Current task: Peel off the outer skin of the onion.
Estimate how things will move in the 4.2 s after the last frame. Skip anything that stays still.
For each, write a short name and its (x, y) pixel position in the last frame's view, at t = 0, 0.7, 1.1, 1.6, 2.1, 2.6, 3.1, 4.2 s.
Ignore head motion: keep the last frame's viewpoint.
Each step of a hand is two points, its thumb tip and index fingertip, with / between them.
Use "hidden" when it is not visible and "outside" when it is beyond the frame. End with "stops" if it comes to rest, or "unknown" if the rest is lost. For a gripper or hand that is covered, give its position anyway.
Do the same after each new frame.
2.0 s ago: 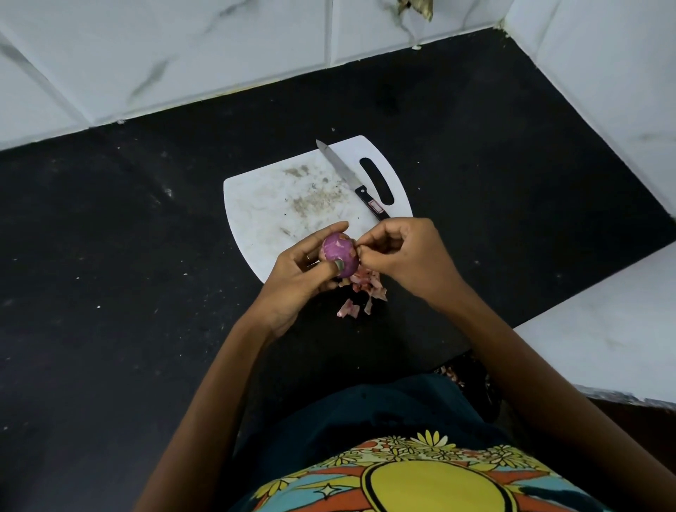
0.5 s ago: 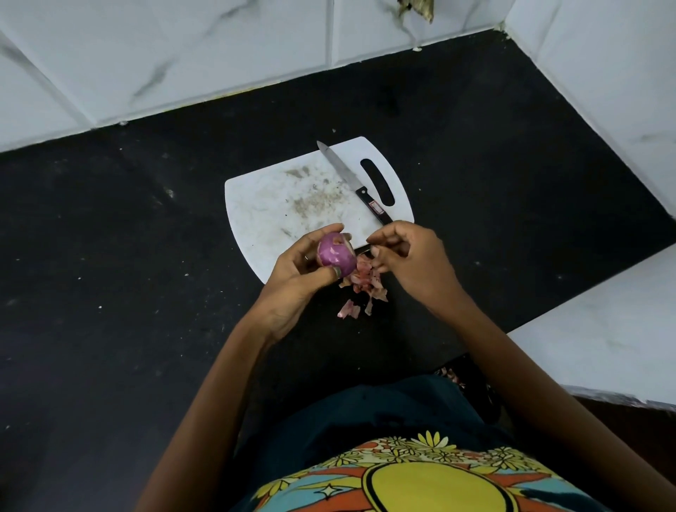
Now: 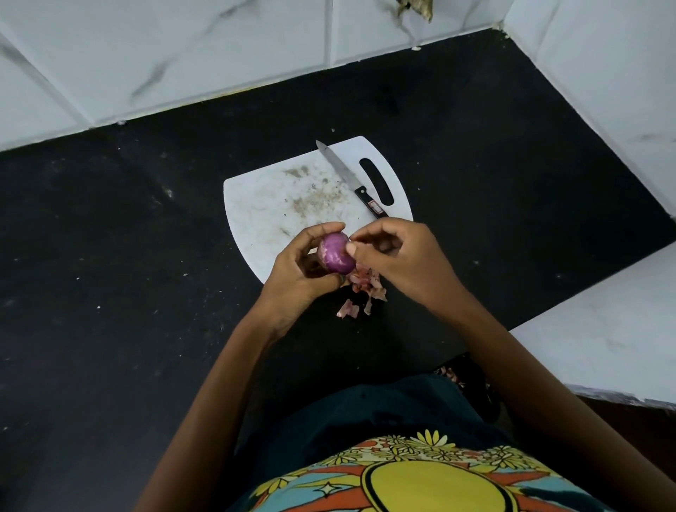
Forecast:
red onion: (337, 253) (338, 253) (332, 255) (331, 256) (335, 258) (335, 258) (327, 236) (347, 256)
left hand: (344, 286)/(345, 230) (349, 285)/(348, 231) (343, 291)/(331, 236) (342, 293)/(321, 243) (346, 294)/(339, 228) (346, 295)/(345, 235) (319, 240)/(337, 233) (335, 233)/(374, 272)
right hand: (349, 249)/(352, 239) (346, 253)/(354, 247) (376, 247)/(372, 242) (378, 251)/(379, 247) (347, 262)/(355, 246) (353, 260)/(360, 249) (351, 262)/(346, 226) (360, 229)/(355, 233)

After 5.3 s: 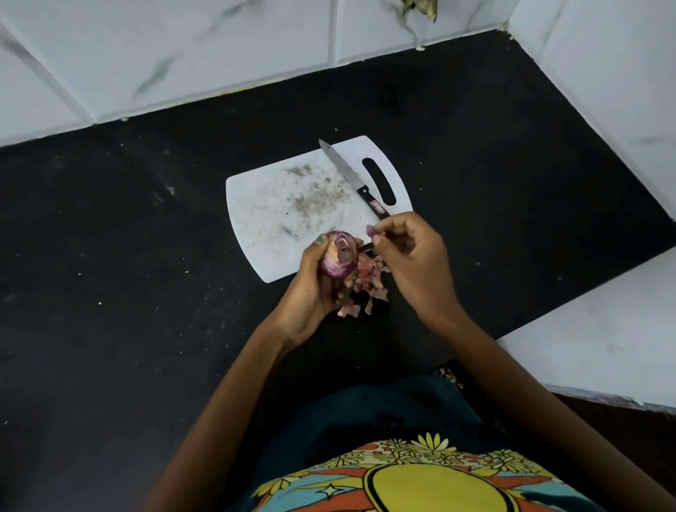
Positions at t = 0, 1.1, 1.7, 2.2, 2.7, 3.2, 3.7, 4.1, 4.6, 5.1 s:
left hand: (327, 236)/(368, 252) (326, 235)/(346, 229) (332, 236)/(347, 231) (334, 231)/(356, 253) (326, 227)/(362, 252) (330, 221)/(349, 242) (315, 226)/(349, 276) (321, 233)/(348, 282) (327, 225)/(355, 255) (308, 231)/(339, 272)
right hand: (377, 236)/(374, 231) (348, 242)/(351, 232) (353, 236)/(351, 238) (359, 240)/(354, 247) (342, 250)/(342, 223) (342, 251)/(348, 241) (348, 270)/(337, 258) (352, 260)/(342, 263) (340, 252)/(357, 251) (356, 257)/(359, 244)

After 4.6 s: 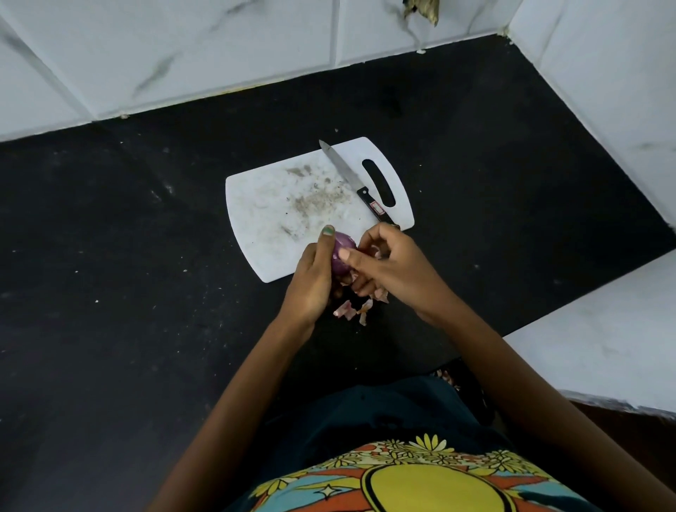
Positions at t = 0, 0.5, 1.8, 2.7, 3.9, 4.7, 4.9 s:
red onion: (341, 253) (328, 256) (324, 271) (321, 256) (329, 251) (312, 262) (313, 261)
left hand: (327, 225)/(355, 256) (308, 231)/(339, 272) (323, 243)/(340, 287) (299, 243)/(330, 252) (302, 229)/(350, 262) (291, 237)/(343, 265) (295, 238)/(342, 265)
right hand: (340, 252)/(357, 252) (355, 258)/(359, 244) (341, 274)/(344, 266) (334, 309)/(335, 303) (343, 261)/(340, 265) (365, 265)/(369, 271) (359, 267)/(356, 253)

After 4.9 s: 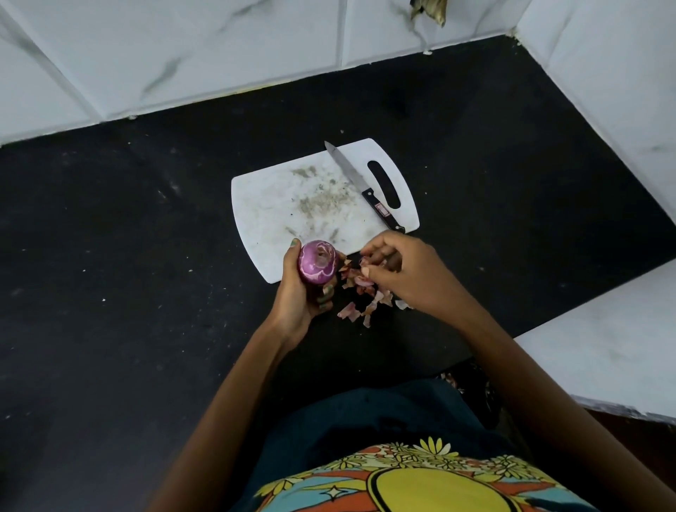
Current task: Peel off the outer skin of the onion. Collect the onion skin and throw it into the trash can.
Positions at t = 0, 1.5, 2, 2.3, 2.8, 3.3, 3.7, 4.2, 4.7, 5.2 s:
red onion: (318, 262) (345, 209) stops
pile of onion skins: (361, 280) (361, 280) (384, 276) (383, 284) (379, 282) (376, 280) (387, 275) (519, 326) (530, 390) (471, 400)
left hand: (300, 239)/(346, 267) (316, 247)/(332, 240) (375, 284)/(370, 254) (369, 273)/(364, 244) (387, 273)/(380, 248) (349, 259)/(377, 253) (326, 257)/(376, 245) (459, 299)/(519, 288) (521, 366)/(536, 374) (482, 374)/(484, 385)
right hand: (363, 268)/(361, 255) (435, 237)/(425, 235) (388, 274)/(395, 247) (409, 270)/(422, 249) (378, 272)/(397, 248) (385, 266)/(370, 252) (404, 263)/(379, 249) (551, 321)/(525, 294) (554, 396)/(547, 384) (497, 400)/(487, 390)

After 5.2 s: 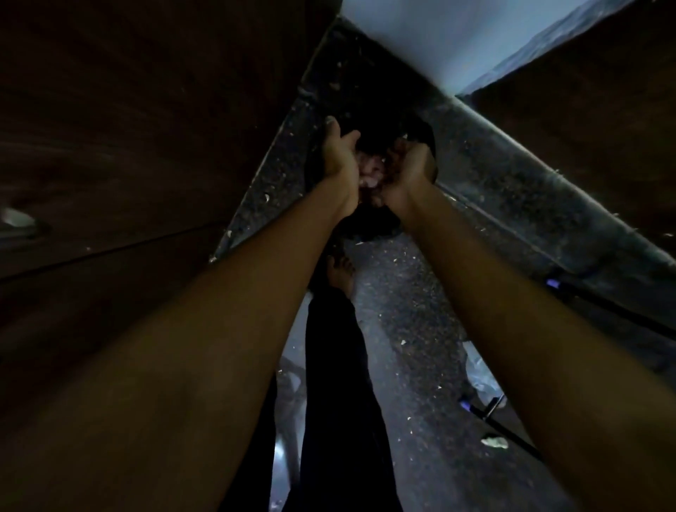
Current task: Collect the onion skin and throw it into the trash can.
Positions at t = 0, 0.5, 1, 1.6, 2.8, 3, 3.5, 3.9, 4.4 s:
pile of onion skins: (371, 172) (356, 176) stops
left hand: (336, 120)/(364, 135) (345, 109)/(384, 130) (446, 73)/(429, 52) unknown
right hand: (396, 148)/(375, 142) (404, 131)/(388, 144) (421, 91)/(399, 95) unknown

